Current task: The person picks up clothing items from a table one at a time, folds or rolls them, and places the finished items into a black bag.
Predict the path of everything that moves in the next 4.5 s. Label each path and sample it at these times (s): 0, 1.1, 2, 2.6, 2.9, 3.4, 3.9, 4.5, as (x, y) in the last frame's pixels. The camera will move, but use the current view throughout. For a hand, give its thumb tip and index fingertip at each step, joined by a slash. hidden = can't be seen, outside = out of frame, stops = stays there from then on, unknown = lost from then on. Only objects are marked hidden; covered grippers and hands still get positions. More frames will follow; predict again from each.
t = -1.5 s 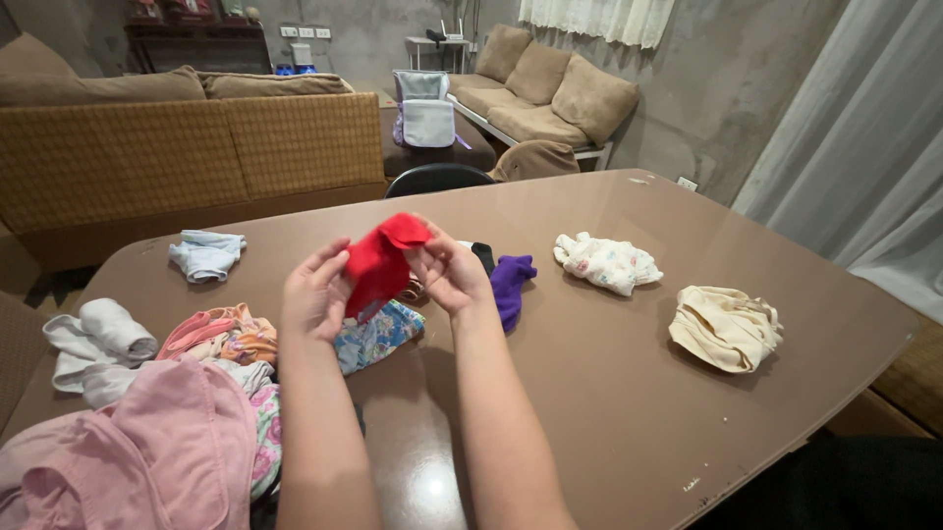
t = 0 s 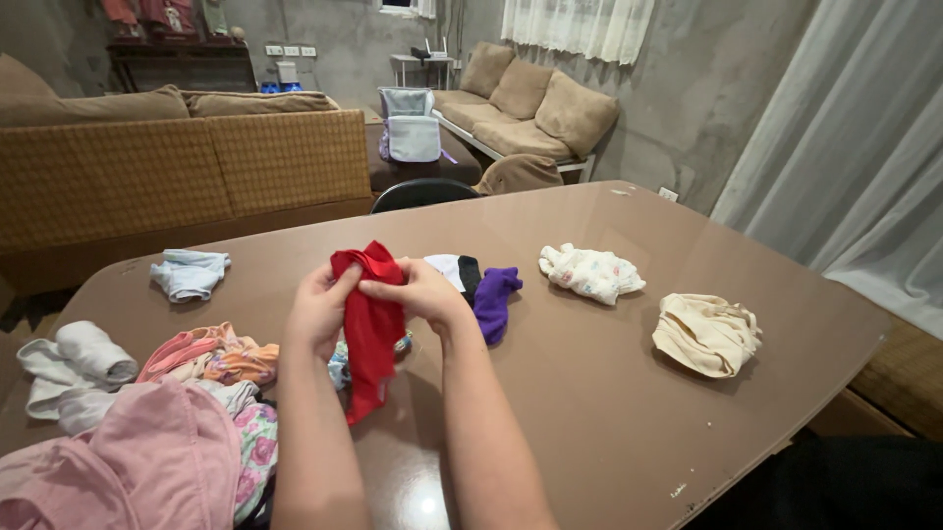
red garment: (371, 321) (352, 329) (328, 266) (336, 280) (330, 285) (326, 286) (315, 282) (314, 284)
left hand: (352, 267)/(363, 262) (333, 272)/(321, 260) (300, 252)/(301, 231) (286, 264)/(300, 246) (287, 264)/(302, 246) (291, 264)/(301, 246) (284, 264)/(296, 244) (299, 260)/(313, 247)
right hand: (366, 282)/(366, 284) (355, 279)/(358, 262) (340, 292)/(326, 327) (393, 268)/(384, 246) (370, 285)/(358, 285) (359, 284)/(373, 253) (338, 287)/(359, 270) (329, 289)/(329, 274)

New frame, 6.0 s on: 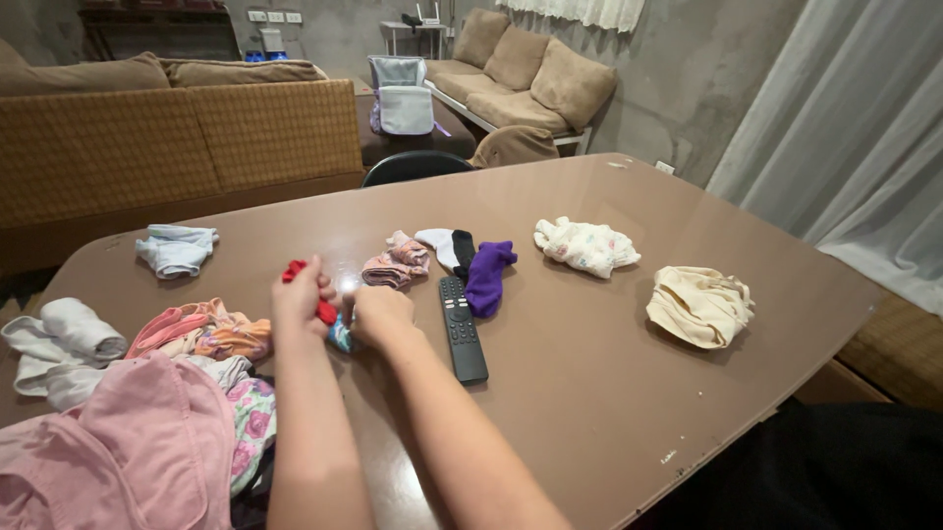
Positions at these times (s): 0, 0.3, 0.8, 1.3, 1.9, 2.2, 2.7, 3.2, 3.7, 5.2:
red garment: (311, 293) (319, 301) (318, 298) (341, 319) (320, 325) (321, 325) (328, 326) (329, 328) (326, 329) (819, 326)
blue floral garment: (343, 331) (360, 306) (361, 315) (355, 277) (321, 285) (322, 285) (330, 286) (330, 287) (325, 288) (890, 296)
small pink patterned garment: (396, 261) (396, 261) (396, 261) (396, 261) (393, 254) (381, 265) (384, 286) (371, 288) (359, 294) outside
left hand: (315, 256)/(318, 265) (327, 269)/(327, 280) (324, 266)/(323, 277) (343, 259)/(348, 273) (328, 277)/(318, 275) (328, 275)/(319, 274) (336, 278)/(329, 276) (337, 277)/(330, 276) (329, 279)/(321, 277) (922, 300)/(885, 288)
right hand: (359, 328)/(351, 324) (336, 351)/(335, 304) (352, 321)/(369, 308) (362, 261)/(369, 275) (380, 294)/(384, 275) (360, 299)/(368, 290) (416, 245)/(424, 241) (384, 277)/(400, 271) (365, 302)/(371, 296) (925, 346)/outside

